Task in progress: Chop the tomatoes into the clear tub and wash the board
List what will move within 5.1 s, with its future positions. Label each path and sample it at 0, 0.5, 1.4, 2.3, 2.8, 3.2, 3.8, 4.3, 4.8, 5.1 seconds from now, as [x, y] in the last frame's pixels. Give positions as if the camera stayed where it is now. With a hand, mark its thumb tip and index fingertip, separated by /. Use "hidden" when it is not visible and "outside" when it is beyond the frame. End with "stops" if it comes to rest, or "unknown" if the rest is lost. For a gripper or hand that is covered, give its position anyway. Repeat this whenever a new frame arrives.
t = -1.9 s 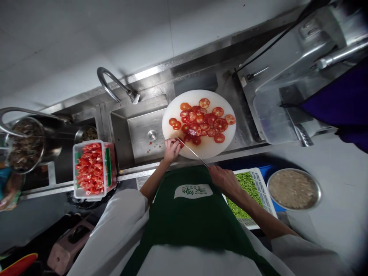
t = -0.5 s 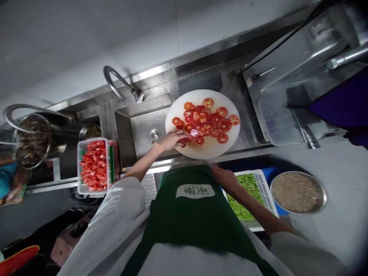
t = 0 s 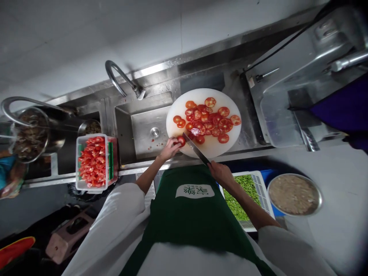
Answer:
steel cleaver with black handle: [197, 150] [197, 148] [188, 143] [192, 152] [182, 146] [205, 164] [207, 158] [202, 154] [199, 149] [195, 151]
left hand: [180, 148]/[181, 146] [179, 147]/[177, 143] [177, 145]/[178, 143] [176, 145]/[178, 144] [176, 146]/[178, 143] [173, 141]/[176, 137] unknown
right hand: [209, 165]/[211, 168] [209, 162]/[211, 165] [199, 157]/[200, 158] [205, 167]/[207, 168] [197, 161]/[197, 160] [222, 181]/[224, 184] [219, 177]/[220, 180] [212, 172]/[213, 175] [209, 167]/[210, 170] [205, 168]/[207, 170]

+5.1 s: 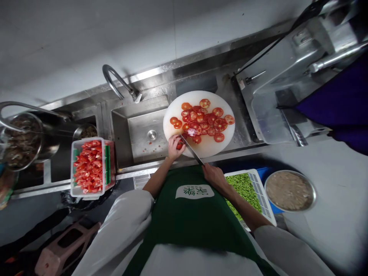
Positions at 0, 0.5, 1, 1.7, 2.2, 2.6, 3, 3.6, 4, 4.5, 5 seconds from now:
steel cleaver with black handle: [193, 151] [195, 147] [195, 146] [195, 145] [194, 145] [193, 147] [194, 145] [184, 136] [187, 143] [176, 137] [199, 124]
right hand: [204, 167]/[205, 169] [205, 162]/[206, 164] [207, 160]/[209, 163] [207, 159]/[210, 162] [207, 158]/[210, 161] [209, 160]/[212, 163] [207, 157]/[210, 160] [198, 150]/[201, 152] [201, 156]/[203, 158] [188, 149]/[190, 150] [210, 142]/[213, 145]

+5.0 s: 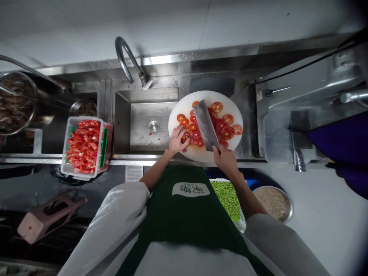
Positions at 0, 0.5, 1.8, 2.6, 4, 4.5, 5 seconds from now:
steel cleaver with black handle: [206, 127] [215, 146] [198, 150] [112, 153] [234, 139] [225, 131] [246, 138]
tomato end pieces: [185, 140] [189, 139] [193, 140] [95, 148] hidden hidden hidden
large pile of tomato slices: [216, 126] [216, 126] [216, 126] [216, 126] [216, 126] [207, 125] [207, 128]
left hand: [189, 139]/[187, 131] [196, 142]/[193, 137] [198, 141]/[196, 136] [101, 141]/[102, 139] [87, 151]/[90, 149] [165, 129]/[165, 123] [202, 125]/[200, 116]
right hand: [214, 148]/[215, 152] [221, 165]/[222, 170] [198, 162]/[202, 170] [122, 162]/[128, 164] [230, 157]/[230, 157] [225, 145]/[226, 144] [245, 151]/[245, 152]

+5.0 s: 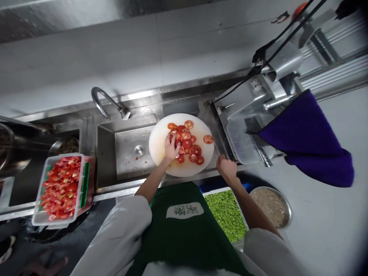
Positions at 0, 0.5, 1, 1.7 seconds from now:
steel cleaver with black handle: [217, 147] [216, 154] [193, 157] [195, 161]
left hand: [179, 143]/[176, 135] [191, 157]/[186, 144] [196, 159]/[192, 146] [199, 162]/[196, 149]
right hand: [220, 159]/[221, 160] [217, 164]/[222, 172] [191, 167]/[193, 171] [190, 171]/[192, 178]

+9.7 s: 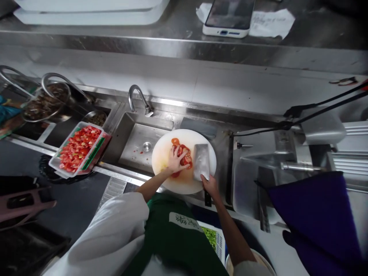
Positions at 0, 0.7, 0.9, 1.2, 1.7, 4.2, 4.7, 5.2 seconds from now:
steel cleaver with black handle: [194, 157] [195, 159] [198, 158] [187, 157] hidden [128, 261] [164, 232] [185, 194]
handful of tomato slices: [183, 159] [191, 153] [197, 151] [187, 148] [63, 160] hidden hidden hidden
few small tomato slices: hidden [178, 146] [178, 146] [178, 146] [178, 146] [178, 146] [180, 143] [178, 156]
left hand: [188, 166]/[185, 151] [199, 162]/[197, 157] [202, 161]/[201, 156] [191, 156]/[191, 153] [80, 162]/[84, 158] [87, 187]/[86, 191] [175, 142]/[179, 135] [181, 159]/[185, 160]

